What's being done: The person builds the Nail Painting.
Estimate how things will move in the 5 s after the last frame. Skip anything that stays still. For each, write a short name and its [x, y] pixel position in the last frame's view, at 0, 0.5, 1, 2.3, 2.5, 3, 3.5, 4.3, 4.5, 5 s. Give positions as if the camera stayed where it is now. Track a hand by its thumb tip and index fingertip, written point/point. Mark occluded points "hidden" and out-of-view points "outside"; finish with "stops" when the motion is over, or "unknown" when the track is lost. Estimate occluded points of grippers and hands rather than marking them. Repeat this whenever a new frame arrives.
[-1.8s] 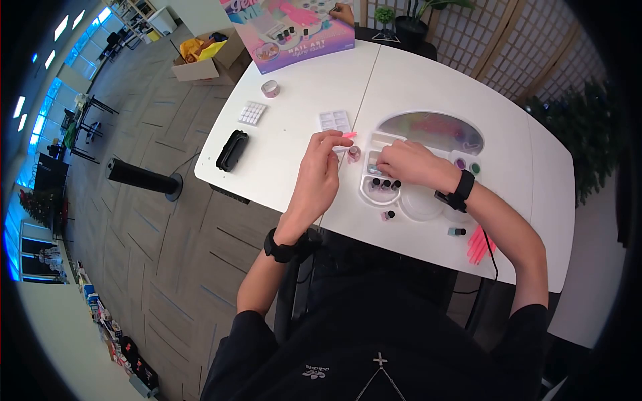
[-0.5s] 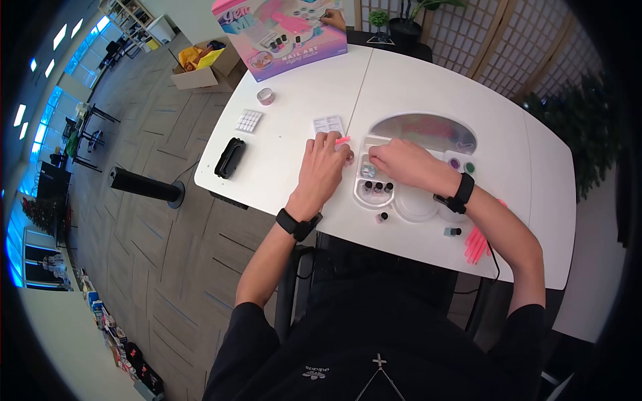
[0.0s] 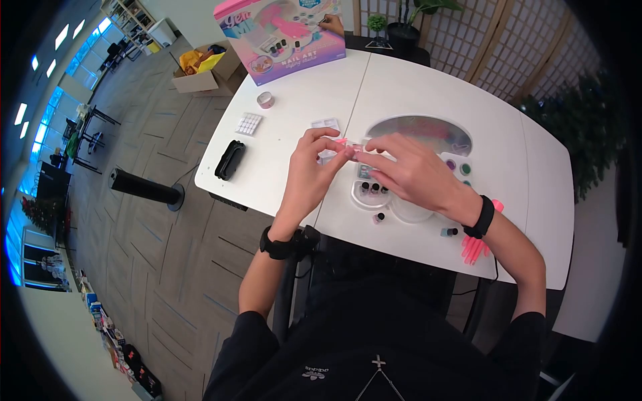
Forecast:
small clear jar of pink beads: [355, 149] [370, 155] [378, 165] [384, 166] [383, 169] [377, 153] [372, 147] [371, 156] stops
left hand: [347, 152]/[342, 150] [367, 168]/[368, 156] [372, 187]/[372, 163] [377, 178]/[381, 168] [377, 182]/[380, 171] [371, 157]/[371, 154] [369, 146]/[373, 146] [365, 157]/[359, 159] [362, 159]/[356, 151] [361, 163]/[359, 153]
right hand: [374, 176]/[364, 159] [373, 170]/[372, 147] [381, 162]/[377, 174] [391, 176]/[389, 159] [386, 182]/[387, 166] [381, 158]/[380, 158] [380, 160]/[382, 144] [376, 160]/[386, 158] [376, 162]/[380, 157] [376, 162]/[379, 159]

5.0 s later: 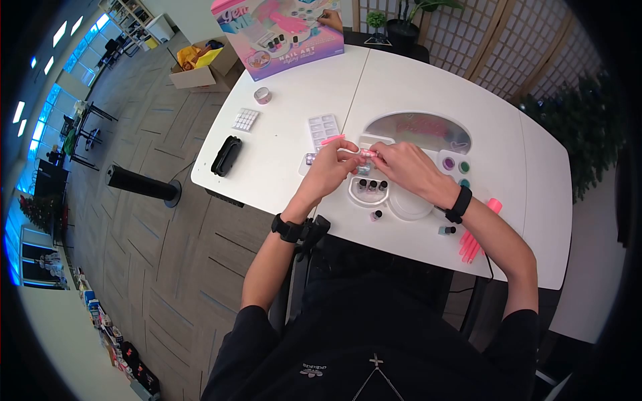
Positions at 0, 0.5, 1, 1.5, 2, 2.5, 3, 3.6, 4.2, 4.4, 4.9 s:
small clear jar of white beads: hidden hidden hidden hidden hidden [308, 180] [308, 180] [310, 181] [311, 182] [309, 181] [365, 155]
left hand: [359, 159]/[356, 150] [354, 159]/[357, 155] [350, 161]/[351, 152] [363, 164]/[358, 155] [362, 161]/[357, 156] [361, 161]/[358, 159] [360, 163]/[357, 163] [323, 157]/[328, 152] [304, 191]/[306, 183] [308, 190]/[309, 183] [362, 165]/[359, 159]
right hand: [373, 159]/[377, 155] [379, 164]/[382, 158] [380, 165]/[374, 153] [376, 164]/[374, 156] [383, 166]/[376, 161] [385, 170]/[373, 164] [384, 171]/[376, 167] [384, 165]/[365, 162] [394, 163]/[370, 158] [401, 160]/[380, 155] [377, 168]/[373, 151]

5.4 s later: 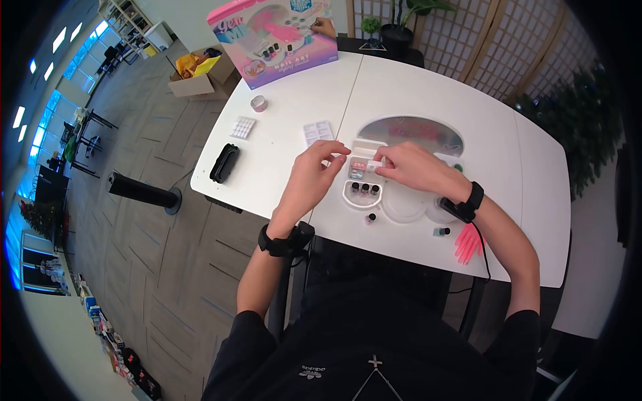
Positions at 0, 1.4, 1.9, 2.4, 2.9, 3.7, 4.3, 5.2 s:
small clear jar of purple beads: hidden [309, 165] [318, 160] [321, 160] [329, 159] [362, 152] [364, 156] [368, 166]
left hand: [343, 158]/[346, 149] [306, 172]/[299, 168] [315, 166]/[310, 167] [318, 167]/[312, 166] [326, 165]/[319, 165] [357, 162]/[361, 159] [362, 158]/[361, 164] [365, 177]/[367, 169]
right hand: [378, 170]/[383, 165] [377, 161]/[385, 163] [376, 163]/[382, 163] [379, 171]/[386, 172] [372, 158]/[372, 153] [365, 158]/[368, 145] [367, 165]/[367, 151] [373, 158]/[362, 174]

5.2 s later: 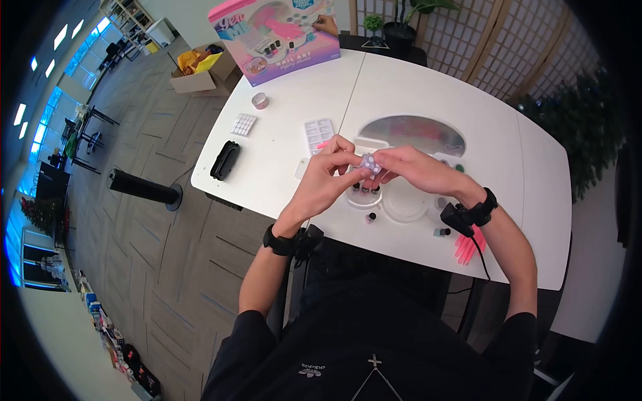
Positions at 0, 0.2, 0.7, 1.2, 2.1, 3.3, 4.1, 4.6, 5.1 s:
left hand: [365, 176]/[368, 168] [364, 166]/[366, 164] [361, 156]/[368, 158] [367, 164]/[375, 168] [370, 159]/[374, 161] [369, 170]/[367, 163] [369, 168]/[369, 165] [308, 163]/[313, 150] [300, 188]/[301, 167]
right hand: [374, 158]/[363, 173] [378, 149]/[367, 147] [368, 171]/[370, 155] [373, 160]/[378, 169] [377, 166]/[380, 153] [389, 169]/[384, 164] [392, 173]/[386, 173] [393, 174]/[383, 170] [400, 166]/[388, 159]

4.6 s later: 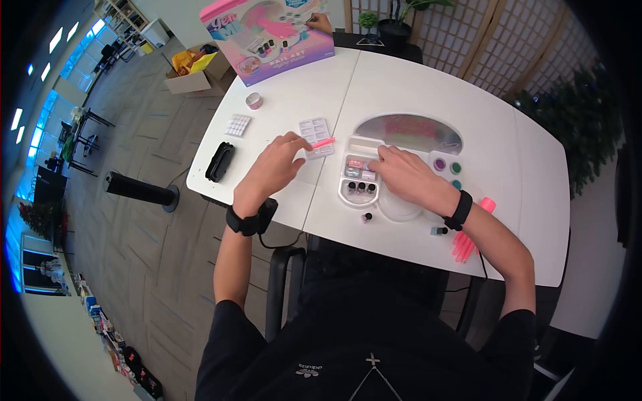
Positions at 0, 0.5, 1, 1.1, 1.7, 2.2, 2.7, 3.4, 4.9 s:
clear plastic compartment lid: [301, 173] [304, 175] [332, 162] [362, 166] stops
small pink nail file: [323, 143] [323, 143] [323, 143] [323, 143] [323, 143] [323, 143] [327, 142] [366, 141] [365, 146]
left hand: [302, 163]/[307, 150] [295, 188]/[296, 167] [335, 179]/[329, 150] [345, 180]/[341, 152] [349, 180]/[352, 155] [317, 151]/[321, 135] [313, 147]/[312, 142] [348, 145]/[356, 141] [336, 157]/[364, 149]
right hand: [388, 172]/[379, 169] [395, 165]/[383, 158] [390, 165]/[385, 153] [386, 172]/[383, 153] [381, 183]/[382, 160] [381, 182]/[375, 160] [384, 171]/[373, 161] [383, 145]/[386, 142] [388, 155]/[383, 155]

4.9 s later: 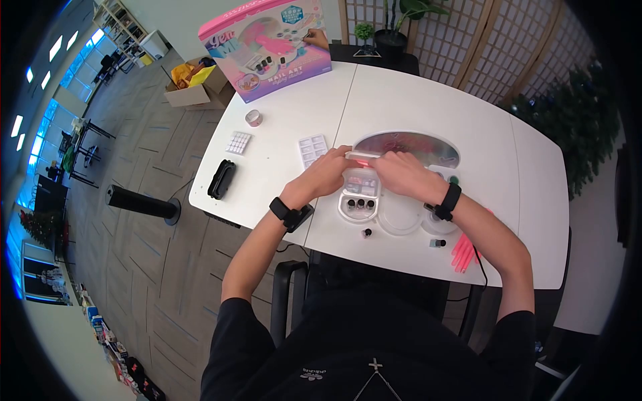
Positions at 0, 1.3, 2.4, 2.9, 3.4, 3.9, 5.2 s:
clear tray of artificial nails: [313, 151] [313, 151] [313, 151] [318, 154] [327, 136] [360, 147] [365, 155]
left hand: [335, 174]/[362, 165] [333, 173]/[361, 164] [336, 172]/[359, 165] [316, 174]/[305, 131] [316, 136]/[305, 108] [351, 141]/[342, 115] [356, 147]/[345, 126]
right hand: [385, 171]/[381, 170] [385, 172]/[375, 171] [394, 171]/[372, 166] [409, 168]/[386, 160] [405, 176]/[385, 172] [403, 185]/[380, 182] [407, 187]/[379, 182]

